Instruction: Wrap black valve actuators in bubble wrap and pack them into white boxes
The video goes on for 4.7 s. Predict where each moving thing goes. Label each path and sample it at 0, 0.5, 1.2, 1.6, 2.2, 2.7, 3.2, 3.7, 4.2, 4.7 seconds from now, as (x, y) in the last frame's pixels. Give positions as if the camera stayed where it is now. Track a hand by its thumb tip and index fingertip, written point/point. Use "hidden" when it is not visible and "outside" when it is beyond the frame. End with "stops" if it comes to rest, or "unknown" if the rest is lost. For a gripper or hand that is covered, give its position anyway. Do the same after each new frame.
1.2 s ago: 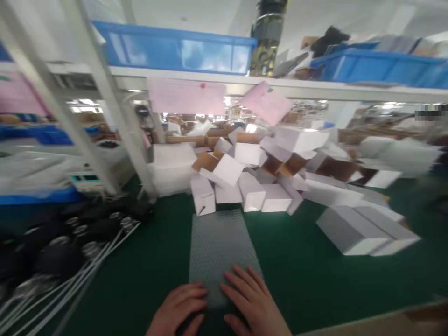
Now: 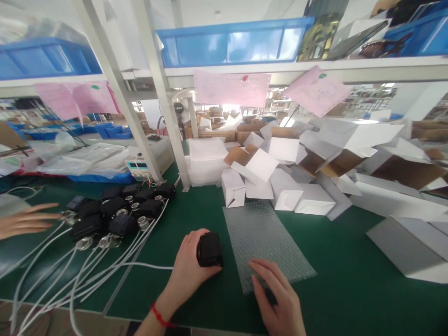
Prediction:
black valve actuator with white cable: (209, 250) (214, 293) (213, 303) (213, 304) (222, 331) (215, 314) (222, 301) (253, 308) (236, 304) (221, 321)
left hand: (213, 264)/(209, 236) (225, 318)/(209, 267) (219, 325)/(209, 275) (222, 326)/(209, 275) (217, 335)/(216, 290) outside/(203, 287) (216, 302)/(214, 284) (213, 306)/(228, 289) (205, 305)/(217, 285) (206, 315)/(213, 281)
right hand: (256, 277)/(247, 266) (228, 320)/(226, 269) (224, 324)/(221, 275) (225, 326)/(222, 275) outside/(240, 303) outside/(234, 291) (227, 333)/(221, 302) (268, 323)/outside (257, 313)/outside outside/(227, 300)

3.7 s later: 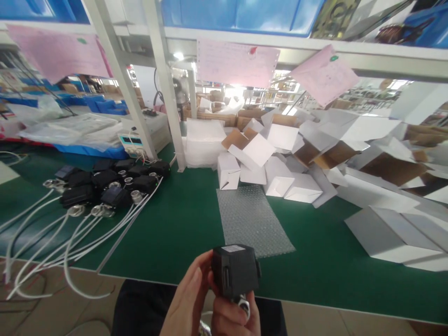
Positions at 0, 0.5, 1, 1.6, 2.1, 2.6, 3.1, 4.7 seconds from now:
black valve actuator with white cable: (235, 271) (220, 268) (206, 281) (197, 282) (191, 278) (187, 271) (189, 268) (205, 287)
left hand: (200, 266)/(214, 255) (193, 266)/(205, 252) (192, 273)/(201, 249) (192, 271)/(197, 255) (182, 257)/(204, 263) (178, 255)/(196, 258) (177, 258)/(199, 260) (216, 297)/(207, 262)
right hand: (247, 282)/(220, 323) (238, 271)/(215, 307) (209, 293)/(213, 264) (211, 306)/(213, 261) (228, 266)/(227, 284) (219, 276)/(219, 297) (221, 266)/(218, 284) (250, 264)/(255, 287)

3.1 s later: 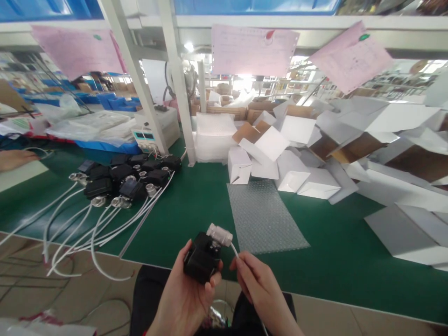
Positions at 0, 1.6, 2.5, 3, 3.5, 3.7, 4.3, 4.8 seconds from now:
black valve actuator with white cable: (204, 258) (222, 275) (224, 287) (233, 275) (227, 267) (218, 252) (224, 258) (231, 244)
left hand: (192, 248)/(213, 250) (233, 285)/(221, 253) unknown
right hand: (235, 257)/(231, 274) (267, 256)/(271, 278) (252, 269)/(251, 270) (265, 274)/(250, 259) (260, 253)/(247, 258) (252, 274)/(241, 254) (249, 263)/(245, 237) (247, 255)/(244, 245)

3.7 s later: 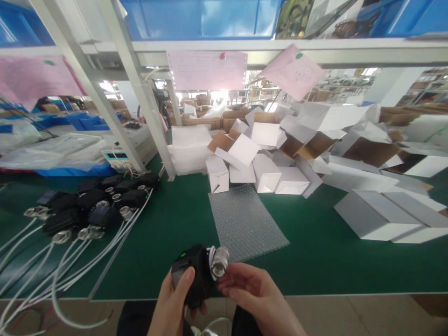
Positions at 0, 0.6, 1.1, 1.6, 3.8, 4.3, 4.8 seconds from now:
bubble wrap bag: (245, 221) (245, 221) (245, 221) (245, 221) (228, 266) (248, 259) (242, 249)
black valve actuator with white cable: (195, 273) (201, 278) (209, 261) (209, 265) (223, 241) stops
left hand: (194, 264)/(192, 263) (198, 258)/(199, 284) (192, 247)/(199, 239) (197, 238)/(209, 242) unknown
right hand: (226, 291)/(219, 269) (228, 278)/(221, 250) (225, 269)/(225, 258) (222, 274)/(229, 267) (239, 257)/(233, 248) (242, 250)/(238, 245) (253, 268)/(247, 274)

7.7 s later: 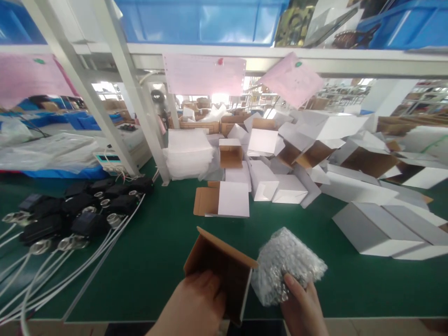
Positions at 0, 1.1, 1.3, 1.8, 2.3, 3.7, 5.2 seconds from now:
bubble wrap bag: (287, 266) (235, 273) (220, 275) (212, 275) (212, 270) hidden hidden
black valve actuator with white cable: (287, 273) (235, 277) (220, 278) (213, 280) (212, 275) hidden hidden
white cardboard box: (223, 273) (222, 267) (214, 265) (215, 266) (213, 267) (208, 272) (223, 274)
left hand: (213, 302)/(218, 305) (227, 302)/(214, 240) (219, 297)/(206, 251) (212, 301)/(200, 246) (213, 303)/(200, 246) (207, 291)/(212, 282) (200, 294)/(209, 272)

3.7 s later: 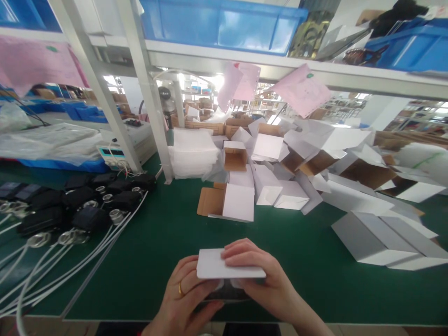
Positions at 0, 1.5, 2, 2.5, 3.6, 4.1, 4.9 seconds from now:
white cardboard box: (228, 273) (236, 275) (385, 229) (338, 253) stops
white cardboard box with open lid: (234, 203) (234, 203) (234, 203) (234, 203) (242, 210) (243, 207) (243, 207)
black valve actuator with white cable: (124, 203) (124, 203) (124, 203) (124, 203) (124, 204) (144, 217) (203, 259)
black valve actuator with white cable: (143, 182) (143, 182) (143, 182) (143, 182) (143, 182) (150, 194) (207, 225)
black valve actuator with white cable: hidden hidden hidden (116, 187) (116, 187) (121, 209) (169, 246)
left hand: (217, 292)/(223, 282) (207, 294)/(218, 273) unknown
right hand: (237, 280)/(227, 266) (240, 310)/(236, 284) (343, 228)/(353, 219) (322, 236)/(322, 224) (225, 246)/(223, 242) (204, 270)/(199, 276) (211, 273)/(212, 245)

